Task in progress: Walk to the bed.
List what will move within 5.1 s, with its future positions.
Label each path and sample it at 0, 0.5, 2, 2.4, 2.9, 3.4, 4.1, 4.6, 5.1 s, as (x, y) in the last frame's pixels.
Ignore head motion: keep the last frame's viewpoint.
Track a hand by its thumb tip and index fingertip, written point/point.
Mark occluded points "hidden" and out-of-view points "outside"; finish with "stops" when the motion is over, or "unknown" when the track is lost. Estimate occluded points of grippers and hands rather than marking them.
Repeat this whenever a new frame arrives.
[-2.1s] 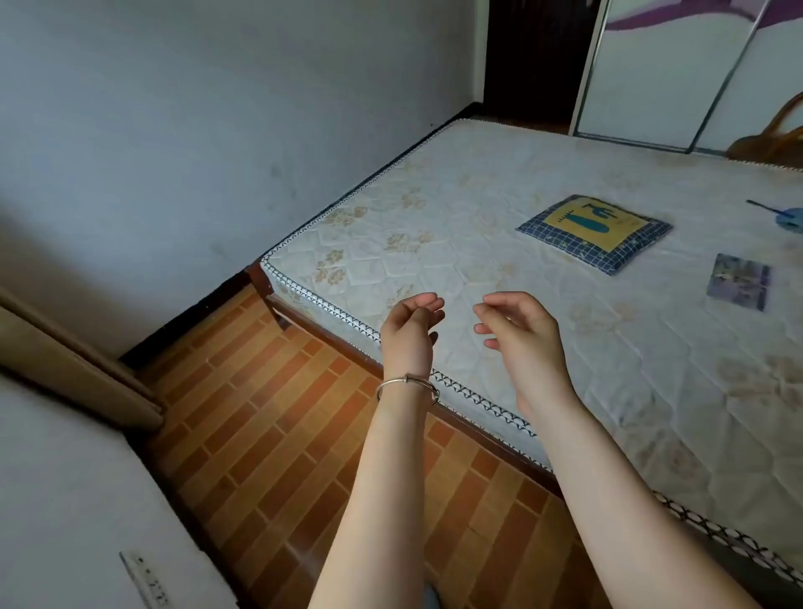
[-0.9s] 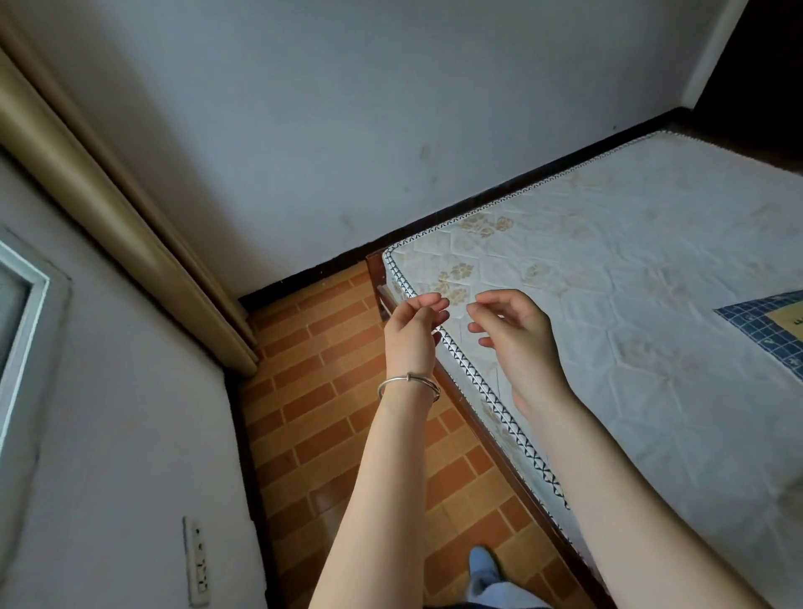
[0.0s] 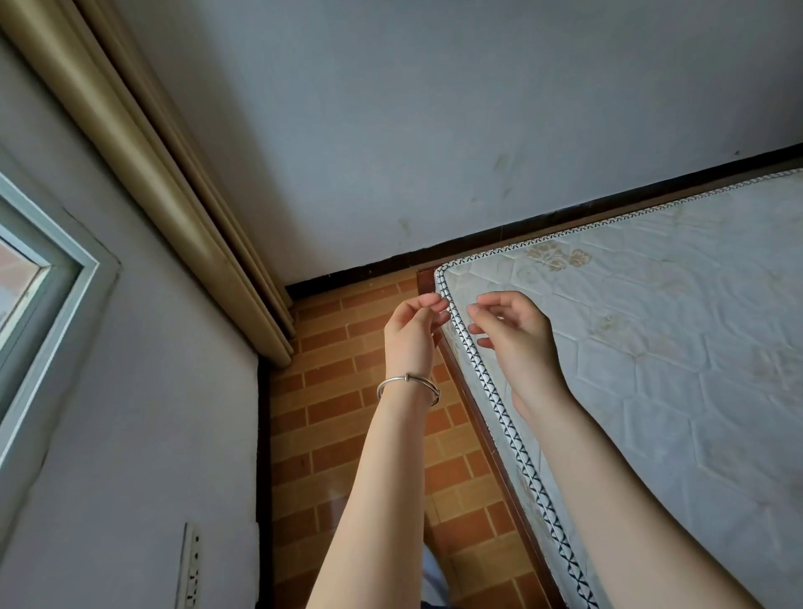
left hand: (432, 309)/(442, 297) (361, 227)/(369, 217) (382, 135)/(385, 125) (373, 129)/(376, 120) (337, 106)/(340, 98) (323, 101)/(325, 93) (353, 80)/(356, 71) (388, 68)/(392, 59) (425, 60)/(429, 51)
right hand: (470, 305)/(475, 298) (387, 223)/(389, 219) (398, 127)/(399, 121) (387, 122)/(388, 116) (352, 103)/(354, 102) (337, 98)/(339, 95) (365, 76)/(368, 74) (400, 63)/(402, 62) (433, 58)/(436, 56)

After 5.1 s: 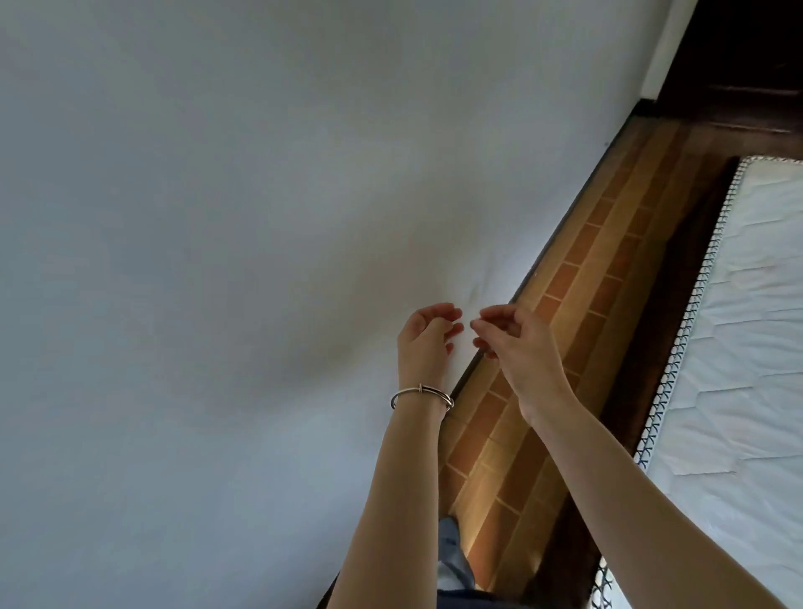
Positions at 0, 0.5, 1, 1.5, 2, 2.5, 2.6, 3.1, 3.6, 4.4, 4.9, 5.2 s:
left hand: (446, 327)/(458, 310) (460, 257)/(470, 241) (499, 242)/(511, 231) (571, 184)/(586, 170) (651, 149)/(664, 139) (666, 132)/(680, 120) (666, 123)/(681, 111) (655, 87)/(666, 78) (666, 66)/(677, 56) (741, 26)/(754, 13) (743, 25)/(755, 13) (740, 8)/outside
right hand: (475, 317)/(479, 308) (490, 252)/(496, 248) (527, 244)/(532, 241) (605, 179)/(610, 173) (686, 143)/(691, 137) (700, 126)/(707, 121) (701, 115)/(708, 108) (683, 71)/(689, 64) (694, 51)/(699, 43) (769, 10)/(774, 6) (769, 11)/(773, 8) outside

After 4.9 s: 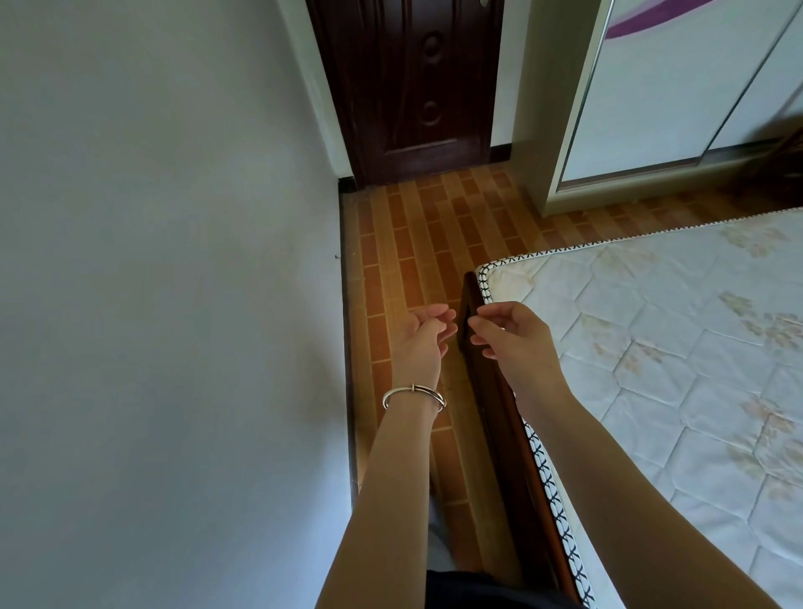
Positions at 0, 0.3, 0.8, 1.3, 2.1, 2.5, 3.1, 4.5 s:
left hand: (442, 324)/(451, 309) (411, 264)/(417, 249) (364, 208)/(368, 192) (365, 178)/(367, 164) (405, 109)/(408, 92) (406, 93)/(409, 78) (396, 58)/(399, 45) (486, 14)/(490, 1)
right hand: (474, 311)/(477, 305) (433, 251)/(435, 246) (381, 196)/(384, 192) (380, 165)/(383, 160) (422, 91)/(425, 85) (421, 79)/(423, 74) (407, 43)/(408, 38) (498, 2)/outside

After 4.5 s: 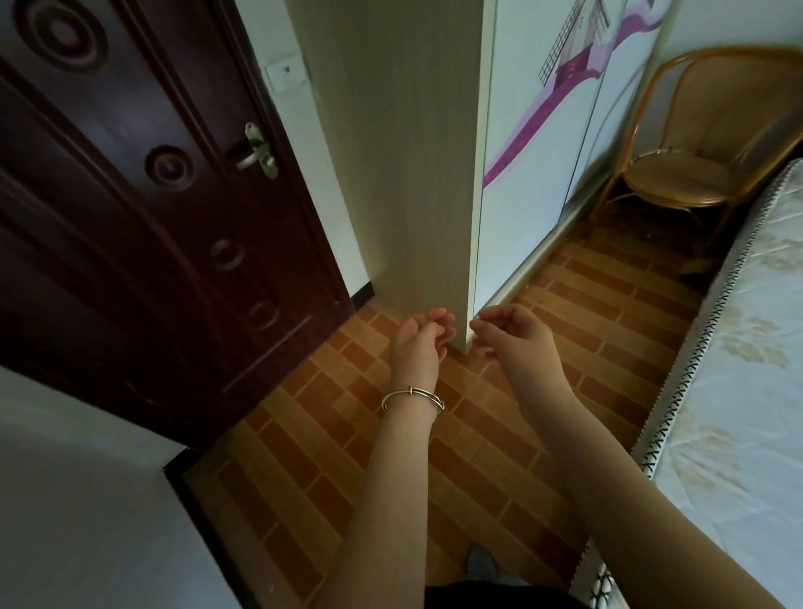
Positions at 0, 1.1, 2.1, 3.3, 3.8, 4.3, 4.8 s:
left hand: (440, 329)/(447, 313) (501, 190)/(511, 179) (601, 146)/(614, 137) (722, 93)/(738, 81) (728, 62)/(743, 51) (772, 55)/(790, 42) outside
right hand: (474, 318)/(477, 311) (524, 187)/(527, 180) (630, 140)/(636, 138) (750, 87)/(756, 82) (751, 64)/(757, 61) (800, 52)/outside outside

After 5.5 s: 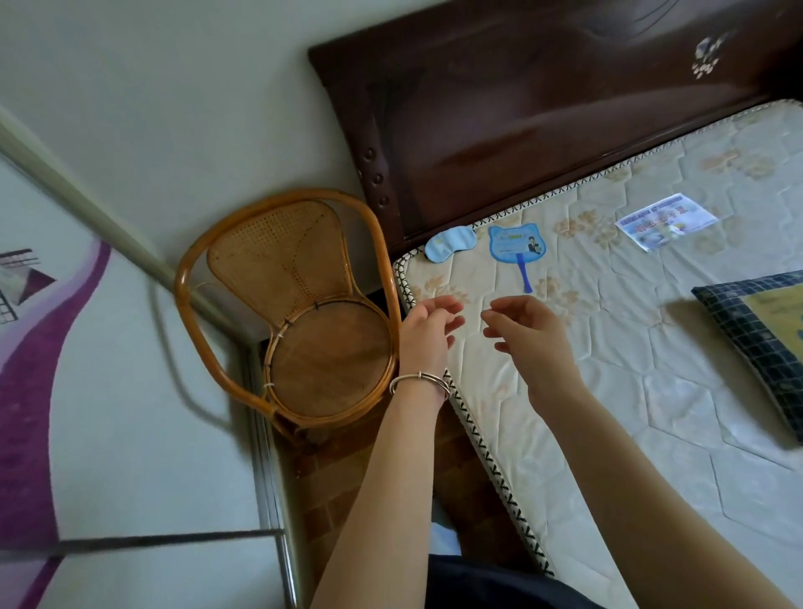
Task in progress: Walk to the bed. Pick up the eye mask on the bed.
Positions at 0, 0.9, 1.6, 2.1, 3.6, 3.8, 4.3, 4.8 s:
light blue eye mask: (450, 242) (450, 242) (450, 242) (450, 242) (451, 242) (451, 239) (453, 217) (468, 202)
left hand: (448, 317)/(462, 302) (388, 206)/(395, 191) (417, 165)/(426, 152) (433, 176)/(440, 166) (432, 242)/(427, 244) (434, 234)/(433, 235) (442, 209)/(443, 209) (441, 208)/(443, 208)
right hand: (487, 309)/(490, 304) (409, 197)/(411, 190) (443, 154)/(445, 150) (448, 173)/(450, 169) (445, 242)/(452, 237) (449, 237)/(458, 234) (452, 208)/(451, 212) (465, 192)/(468, 192)

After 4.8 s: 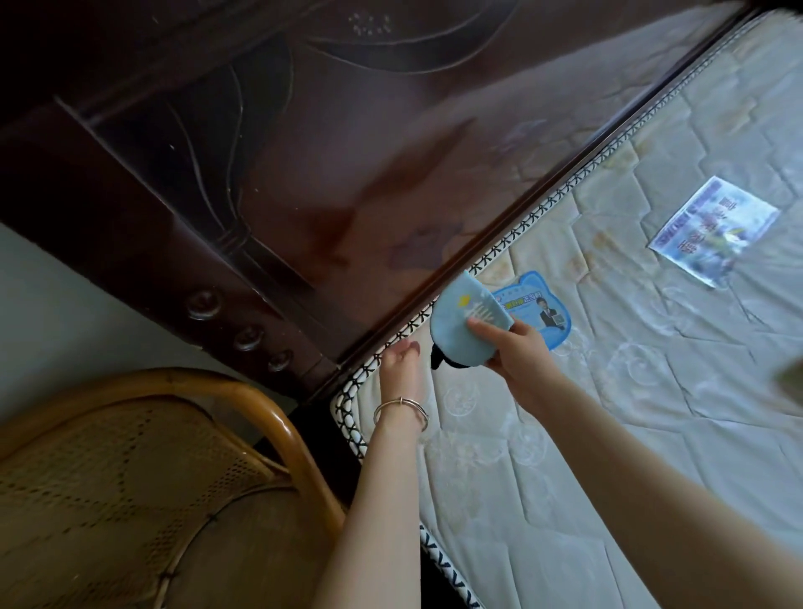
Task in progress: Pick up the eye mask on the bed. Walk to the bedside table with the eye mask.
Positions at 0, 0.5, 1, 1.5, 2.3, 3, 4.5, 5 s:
light blue eye mask: (467, 321) (470, 326) (534, 328) (729, 405) hidden hidden hidden hidden
left hand: (413, 344)/(415, 336) (434, 300)/(477, 305) (504, 326)/(532, 321) (703, 408)/(692, 364) unknown
right hand: (468, 320)/(470, 313) (486, 318)/(491, 304) (555, 337)/(565, 306) outside unknown

